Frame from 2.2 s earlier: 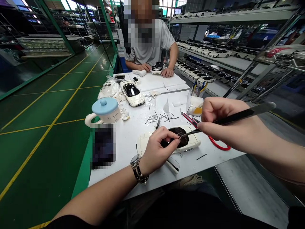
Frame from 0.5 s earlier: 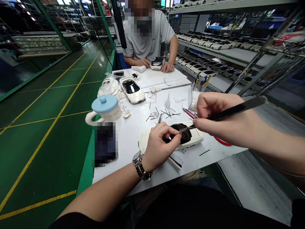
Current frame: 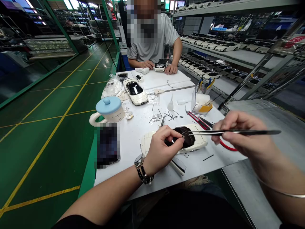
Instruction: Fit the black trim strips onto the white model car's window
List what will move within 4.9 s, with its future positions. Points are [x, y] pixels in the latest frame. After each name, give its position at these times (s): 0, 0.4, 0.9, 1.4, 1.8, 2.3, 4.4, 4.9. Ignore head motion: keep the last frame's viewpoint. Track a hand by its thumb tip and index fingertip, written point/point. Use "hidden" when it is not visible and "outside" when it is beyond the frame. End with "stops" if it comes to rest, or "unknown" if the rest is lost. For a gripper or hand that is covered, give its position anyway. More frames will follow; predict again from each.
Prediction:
metal tweezers: [232, 132] [222, 142] [225, 144] [229, 147] [234, 150] [242, 139] [209, 141] [209, 141]
red-handled scissors: [220, 135] [220, 135] [220, 135] [220, 135] [220, 135] [220, 135] [233, 173] [215, 180]
thin black trim strip: [183, 135] [183, 137] [186, 137] [191, 139] [193, 141] [183, 137] hidden [177, 155]
left hand: [182, 139]/[182, 142] [182, 139]/[182, 142] [188, 145]/[187, 134] [186, 149]/[187, 148] [184, 148]/[185, 148] [184, 143]/[182, 145] [174, 161]/[174, 162] [174, 161]/[174, 162]
right hand: [221, 135]/[227, 131] [212, 144]/[217, 142] [215, 144]/[223, 143] [219, 145]/[228, 146] [222, 151]/[231, 151] [227, 133]/[233, 131] [247, 188]/[221, 184] [213, 191]/[214, 185]

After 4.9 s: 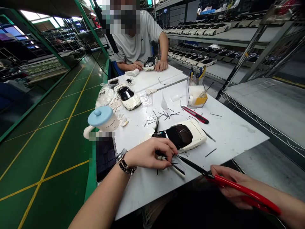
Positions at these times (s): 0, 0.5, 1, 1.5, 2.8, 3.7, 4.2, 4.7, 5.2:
red-handled scissors: [219, 180] [215, 179] [217, 181] hidden [203, 133] stops
small white glue bottle: [164, 103] [164, 103] [164, 103] [164, 103] [164, 105] [215, 116] [194, 158] [190, 158] [189, 159]
left hand: [171, 166]/[171, 167] [172, 166]/[172, 167] [172, 167]/[171, 168] [172, 170]/[168, 172] [171, 164]/[164, 168] [171, 155]/[163, 158] [171, 148]/[164, 150] stops

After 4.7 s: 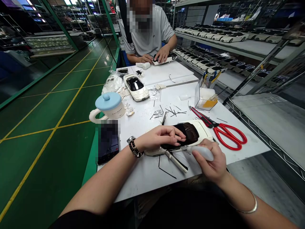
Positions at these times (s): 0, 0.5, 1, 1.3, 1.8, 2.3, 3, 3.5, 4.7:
metal tweezers: [217, 140] [217, 140] [217, 140] [217, 140] [217, 140] [217, 140] [217, 140] [217, 140] [207, 162]
small white glue bottle: [201, 152] [200, 153] [201, 152] [211, 151] [185, 104] [174, 97] stops
left hand: [182, 141]/[171, 143] [181, 142]/[170, 143] [182, 142]/[170, 143] [181, 142]/[170, 143] [183, 150]/[168, 147] [182, 154]/[167, 150] [180, 154]/[166, 149] [181, 155]/[166, 150] [179, 155]/[175, 154]
right hand: [194, 151]/[202, 156] [193, 152]/[201, 156] [193, 151]/[200, 155] [204, 151]/[209, 152] [185, 108]/[191, 105] [174, 102]/[174, 94] [215, 134]/[205, 130] [219, 139]/[211, 141] [198, 157]/[203, 162]

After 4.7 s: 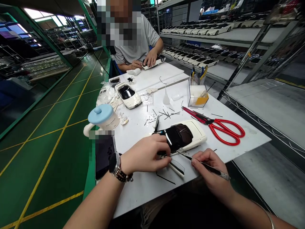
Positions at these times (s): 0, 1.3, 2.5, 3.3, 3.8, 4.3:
metal tweezers: [203, 164] [202, 170] [185, 147] [194, 145] [182, 143] [191, 142]
left hand: [173, 161]/[169, 160] [188, 177]/[173, 155] [183, 179]/[169, 163] stops
right hand: [193, 159]/[199, 164] [192, 164]/[197, 167] [183, 148]/[182, 149] [186, 147]/[190, 149] [179, 146]/[180, 146] [184, 144]/[187, 147]

